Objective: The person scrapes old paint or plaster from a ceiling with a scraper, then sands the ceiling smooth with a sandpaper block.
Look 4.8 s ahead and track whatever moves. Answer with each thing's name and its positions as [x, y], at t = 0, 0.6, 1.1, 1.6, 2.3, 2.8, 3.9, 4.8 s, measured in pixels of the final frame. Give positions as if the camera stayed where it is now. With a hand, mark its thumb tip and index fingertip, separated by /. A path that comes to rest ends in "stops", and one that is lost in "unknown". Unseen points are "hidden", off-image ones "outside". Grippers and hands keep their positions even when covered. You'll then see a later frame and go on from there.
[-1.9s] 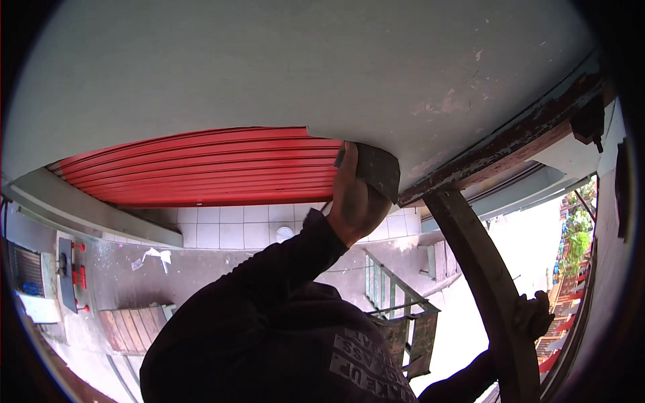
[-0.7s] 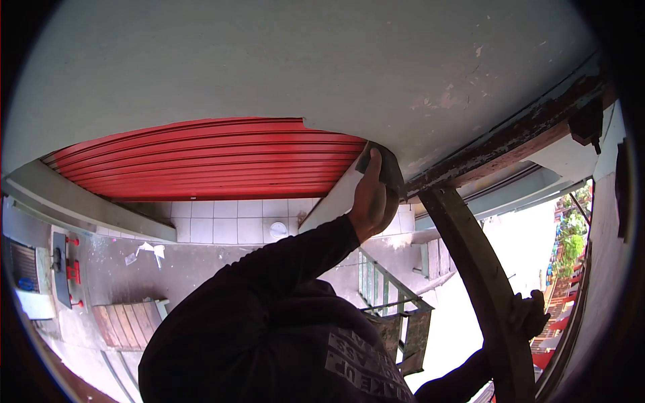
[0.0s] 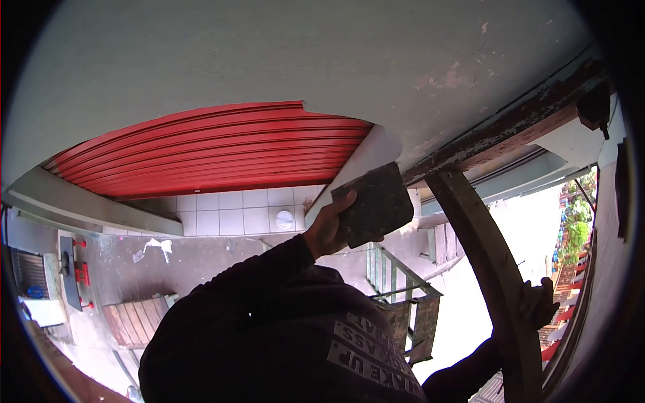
dark folded sandpaper sheet: [375, 205] [392, 142] [396, 141] [395, 140] [390, 139] [382, 185] [349, 191] [395, 146]
left hand: [354, 191]/[375, 185] [393, 141]/[399, 135] [390, 127]/[398, 137] [385, 129]/[393, 127] [381, 129]/[392, 130] [366, 174]/[379, 172] [340, 173]/[349, 169] [410, 165]/[387, 128]
right hand: [553, 297]/[541, 285] [545, 305]/[542, 290] [556, 300]/[545, 274] stops

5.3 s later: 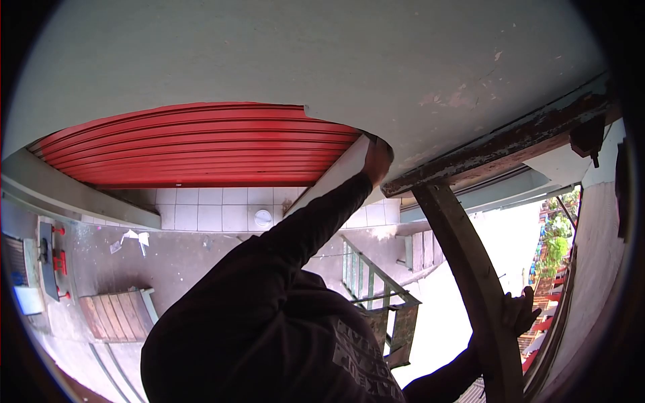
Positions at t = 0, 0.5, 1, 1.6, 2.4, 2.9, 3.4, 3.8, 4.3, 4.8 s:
dark folded sandpaper sheet: [385, 150] [384, 148] [376, 150] [376, 149] [337, 136] [317, 134] [318, 129] [351, 137] [354, 137] [346, 135]
left hand: [396, 150]/[391, 144] [384, 145]/[386, 141] [385, 139]/[391, 143] [368, 113]/[381, 111] [314, 84]/[342, 71] [278, 90]/[316, 72] [286, 87]/[320, 72] [335, 98]/[360, 92] [358, 95]/[375, 89] [356, 96]/[372, 90]

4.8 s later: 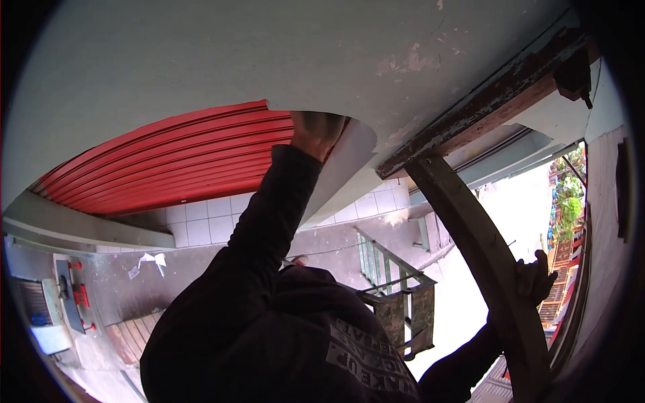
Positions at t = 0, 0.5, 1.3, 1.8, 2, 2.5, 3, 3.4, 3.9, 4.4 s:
dark folded sandpaper sheet: [321, 122] [353, 127] [362, 143] [340, 129] [359, 131] [347, 126] [339, 123] [305, 122] [324, 129] [322, 119]
left hand: [323, 82]/[338, 73] [348, 104]/[365, 100] [353, 124]/[371, 116] [330, 106]/[347, 95] [343, 102]/[356, 94] [321, 88]/[340, 79] [305, 89]/[332, 79] [286, 93]/[306, 80] [308, 114]/[337, 106] [319, 94]/[333, 86]
right hand: [548, 271]/[535, 251] [548, 271]/[535, 254] [551, 272]/[538, 250] [551, 271]/[539, 249] [550, 274]/[539, 251] [553, 271]/[538, 250] [548, 274]/[537, 254] [549, 275]/[537, 255] [548, 285]/[538, 264] [549, 270]/[537, 253]

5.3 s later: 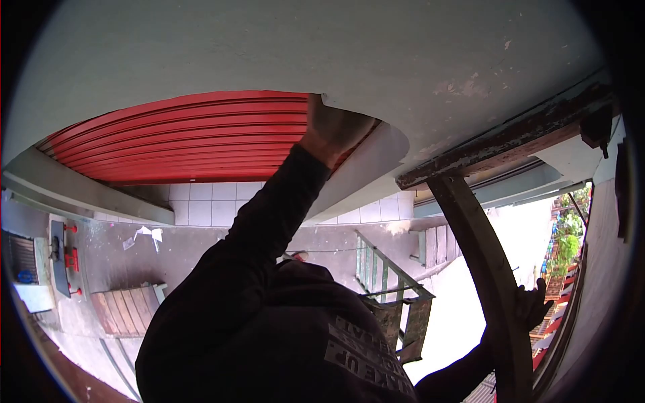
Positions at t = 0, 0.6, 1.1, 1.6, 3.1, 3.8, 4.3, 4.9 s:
dark folded sandpaper sheet: [348, 121] [352, 123] [394, 146] [395, 154] [393, 143] [393, 138] [393, 138] [390, 148]
left hand: [341, 69]/[362, 65] [340, 75]/[366, 70] [401, 148]/[410, 152] [399, 153]/[399, 148] [397, 128]/[409, 120] [391, 123]/[405, 120] [392, 121]/[403, 126] [384, 141]/[402, 141]
right hand: [540, 310]/[532, 292] [542, 308]/[534, 289] [545, 298]/[537, 279] [546, 300]/[539, 279] [547, 301]/[538, 279] [542, 304]/[536, 284] [546, 298]/[541, 277] [547, 298]/[543, 277]

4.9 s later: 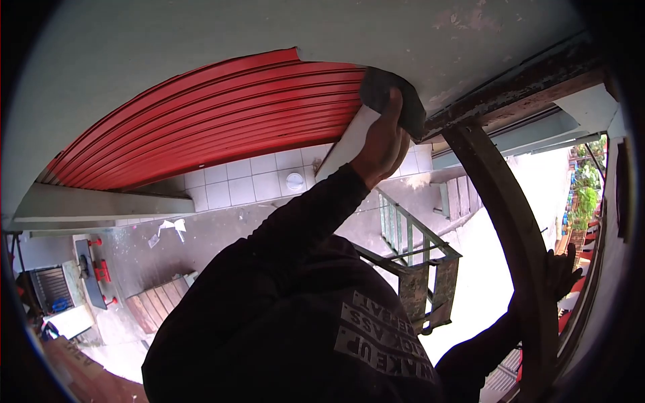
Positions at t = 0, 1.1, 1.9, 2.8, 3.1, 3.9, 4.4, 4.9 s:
dark folded sandpaper sheet: [394, 100] [402, 238] [427, 250] [425, 194] [408, 182] [432, 178] [456, 183] [531, 137]
left hand: [386, 93]/[407, 91] [389, 236]/[395, 230] [420, 238]/[427, 232] [413, 180]/[418, 169] [393, 175]/[395, 159] [419, 171]/[419, 155] [415, 166]/[406, 144] unknown
right hand: [575, 264]/[571, 240] [576, 264]/[559, 240] [577, 263]/[564, 240] [572, 268]/[567, 251] [573, 275]/[572, 256] [471, 247]/[465, 227] [448, 205]/[450, 185] [518, 163]/[541, 141]

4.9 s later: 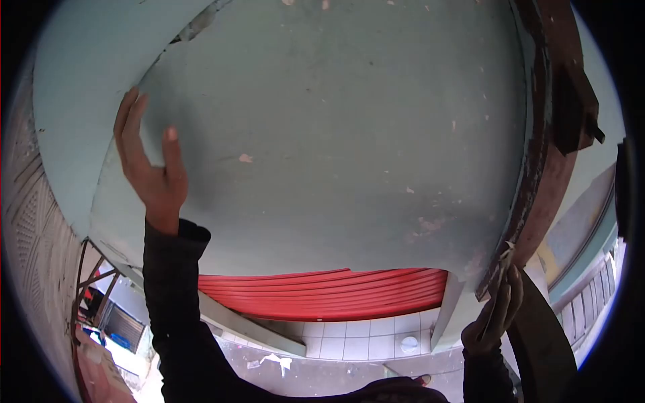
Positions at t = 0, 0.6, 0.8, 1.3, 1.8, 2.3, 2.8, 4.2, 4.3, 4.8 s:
dark folded sandpaper sheet: [500, 280] [462, 263] [460, 268] [464, 260] [475, 248] [467, 285] [452, 294] [451, 264] [450, 263] [456, 282]
left hand: [163, 122]/[143, 92] [170, 92]/[166, 68] [168, 94]/[160, 73] [180, 96]/[165, 75] [192, 93]/[174, 68] [189, 71]/[175, 61] [178, 98]/[161, 76] [180, 96]/[161, 73] [178, 95]/[158, 69] [155, 92]/[132, 84]
right hand: [492, 306]/[508, 279] [447, 280]/[456, 254] [441, 276]/[453, 253] [442, 270]/[461, 250] [449, 264]/[472, 241] [461, 296]/[466, 279] [451, 302]/[451, 290] [427, 285]/[444, 269] [431, 282]/[443, 268] [431, 285]/[453, 269]

